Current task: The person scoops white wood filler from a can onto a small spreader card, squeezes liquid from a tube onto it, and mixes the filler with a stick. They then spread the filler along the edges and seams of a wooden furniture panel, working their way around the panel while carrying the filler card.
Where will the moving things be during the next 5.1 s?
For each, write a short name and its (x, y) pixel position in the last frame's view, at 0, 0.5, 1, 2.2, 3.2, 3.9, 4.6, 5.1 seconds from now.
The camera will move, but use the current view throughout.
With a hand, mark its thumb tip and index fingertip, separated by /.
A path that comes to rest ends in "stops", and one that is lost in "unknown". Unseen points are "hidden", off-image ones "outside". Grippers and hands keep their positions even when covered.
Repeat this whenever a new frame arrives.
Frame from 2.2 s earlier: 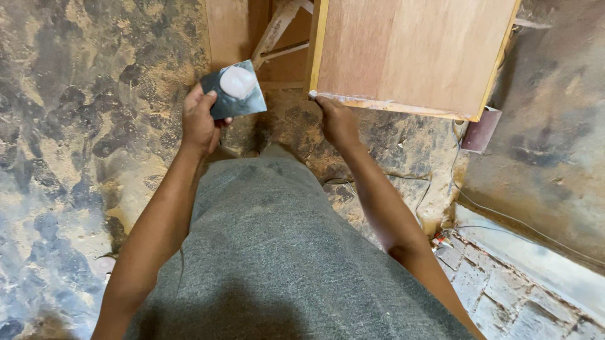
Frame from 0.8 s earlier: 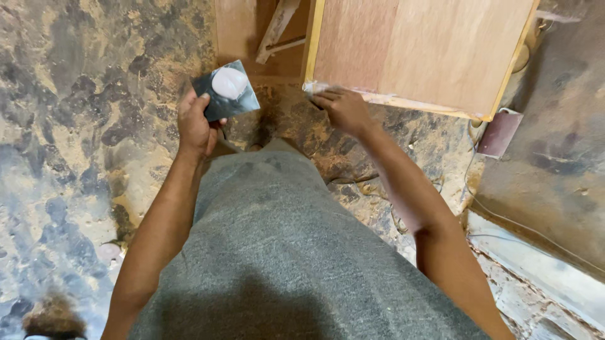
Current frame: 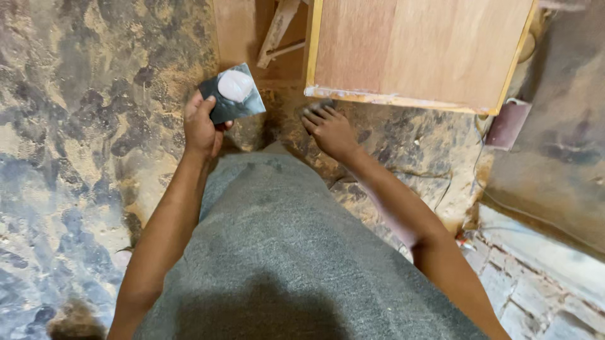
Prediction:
square metal card with white filler blob: (232, 93) (239, 48) (276, 45) (287, 14) (290, 16) (290, 9) (288, 11) (285, 10)
small dark metal scraper blade: (319, 112) (315, 127) (288, 120) (285, 99) (277, 103) (269, 108) (282, 94) (273, 92)
left hand: (212, 87)/(222, 72) (228, 25)/(244, 25) (276, 18)/(291, 26) outside/(303, 8) outside/(306, 14) outside/(304, 7) outside/(302, 8) outside/(299, 7)
right hand: (312, 124)/(302, 111) (332, 117)/(335, 110) (310, 128)/(311, 123) (286, 88)/(288, 106) (268, 104)/(279, 110) (261, 106)/(270, 114) (278, 79)/(285, 97) (265, 83)/(277, 98)

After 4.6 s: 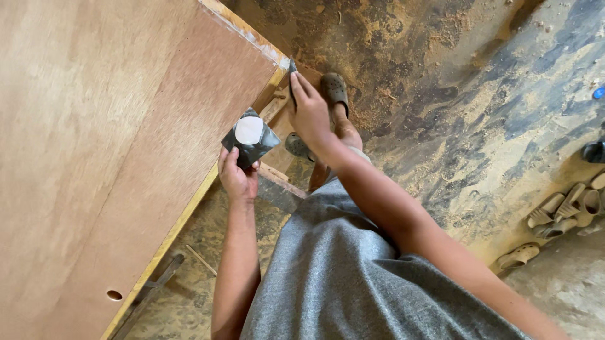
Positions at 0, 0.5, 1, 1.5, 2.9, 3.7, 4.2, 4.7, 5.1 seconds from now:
square metal card with white filler blob: (250, 139) (252, 140) (245, 150) (245, 147) (258, 134) (253, 124) (247, 123) (241, 130) (238, 132)
small dark metal scraper blade: (293, 76) (300, 83) (294, 91) (315, 68) (302, 68) (309, 75) (298, 86) (306, 89) (306, 67)
left hand: (234, 149)/(236, 135) (236, 150)/(238, 136) (230, 160)/(230, 146) (230, 157)/(232, 145) (242, 142)/(244, 127) (237, 130)/(239, 116) (232, 130)/(233, 115) (226, 138)/(226, 123) (224, 142)/(223, 126)
right hand: (289, 92)/(292, 70) (303, 95)/(300, 75) (292, 103)/(278, 84) (313, 74)/(313, 55) (307, 79)/(305, 55) (320, 80)/(306, 65) (296, 95)/(299, 71) (307, 94)/(305, 74) (311, 67)/(304, 54)

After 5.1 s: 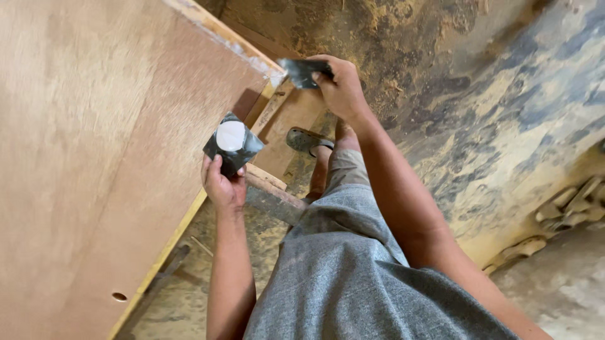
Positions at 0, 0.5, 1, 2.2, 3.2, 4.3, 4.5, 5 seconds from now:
square metal card with white filler blob: (233, 144) (237, 142) (241, 149) (214, 177) (213, 188) (209, 190) (207, 195) (201, 207)
small dark metal scraper blade: (304, 73) (265, 140) (260, 167) (264, 112) (265, 113) (263, 105) (239, 127) (246, 138)
left hand: (217, 156)/(216, 139) (223, 150)/(226, 136) (227, 151)/(233, 138) (201, 186)/(197, 171) (200, 195)/(195, 181) (197, 199)/(193, 185) (195, 204)/(190, 191) (191, 214)/(185, 201)
right hand: (310, 73)/(302, 59) (287, 142)/(263, 136) (286, 169)/(263, 175) (277, 114)/(262, 111) (270, 113)/(256, 112) (272, 106)/(257, 106) (261, 130)/(240, 129) (257, 136)/(240, 133)

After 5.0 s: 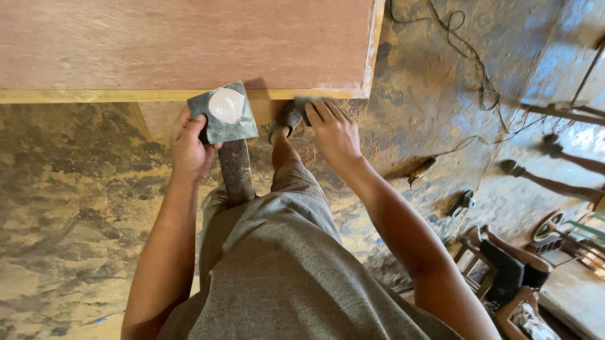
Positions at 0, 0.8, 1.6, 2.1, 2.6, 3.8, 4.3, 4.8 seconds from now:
square metal card with white filler blob: (222, 113) (223, 117) (256, 116) (223, 109) (215, 131) (186, 139) (205, 134) (200, 139)
small dark metal scraper blade: (311, 108) (297, 94) (272, 138) (307, 88) (286, 90) (284, 104) (311, 101) (278, 98)
left hand: (202, 108)/(210, 91) (204, 108)/(212, 95) (243, 107)/(254, 97) (205, 104)/(214, 88) (199, 122)/(209, 114) (168, 133)/(179, 123) (186, 129)/(197, 114) (180, 131)/(188, 118)
right hand: (323, 116)/(312, 100) (308, 108)/(293, 97) (294, 133)/(269, 134) (324, 93)/(305, 85) (304, 98)/(285, 91) (298, 99)/(279, 94) (324, 104)/(304, 94) (279, 108)/(265, 93)

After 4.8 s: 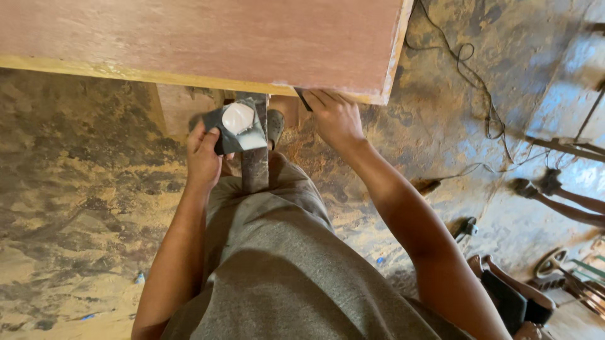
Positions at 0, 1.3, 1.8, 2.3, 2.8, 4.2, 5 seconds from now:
square metal card with white filler blob: (234, 127) (174, 108) (193, 109) (157, 112) (160, 129) (100, 117) (112, 117)
small dark metal scraper blade: (307, 98) (229, 117) (228, 146) (260, 92) (270, 98) (257, 103) (193, 92)
left hand: (217, 116)/(226, 105) (160, 78)/(180, 80) (180, 80)/(197, 82) (134, 88)/(151, 80) (140, 108)/(154, 99) (80, 94)/(97, 92) (88, 95)/(109, 88)
right hand: (307, 108)/(295, 92) (255, 115)/(224, 117) (252, 137)/(217, 138) (276, 97)/(260, 88) (268, 97)/(261, 94) (260, 91)/(250, 89) (207, 98)/(196, 85)

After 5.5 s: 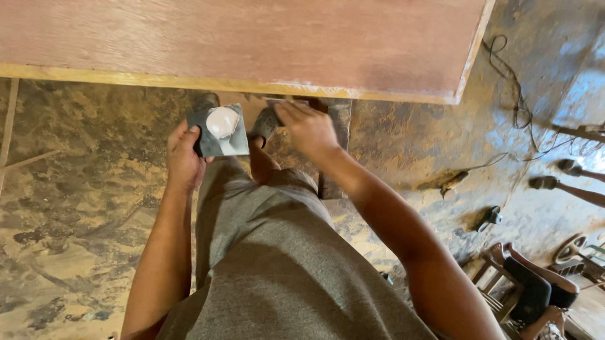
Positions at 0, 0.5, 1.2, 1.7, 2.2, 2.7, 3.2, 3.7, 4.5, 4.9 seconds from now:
square metal card with white filler blob: (218, 130) (208, 115) (202, 116) (217, 99) (213, 91) (165, 104) (168, 115) (149, 117) (129, 107) (141, 107)
small dark metal scraper blade: (281, 109) (311, 109) (299, 89) (251, 113) (244, 139) (269, 83) (244, 89) (224, 91) (261, 106) (268, 110)
left hand: (196, 118)/(210, 108) (189, 95)/(206, 90) (185, 97)/(198, 90) (200, 80)/(215, 74) (188, 76)/(200, 61) (142, 87)/(157, 79) (145, 100)/(158, 95) (125, 106)/(137, 98) (103, 91)/(122, 87) (113, 90)/(131, 82)
right hand: (304, 105)/(289, 94) (335, 112)/(319, 93) (300, 95)/(285, 88) (286, 116)/(250, 105) (262, 130)/(238, 127) (286, 83)/(273, 79) (265, 95)/(249, 86) (234, 103)/(217, 88) (277, 99)/(257, 93) (279, 98)/(267, 97)

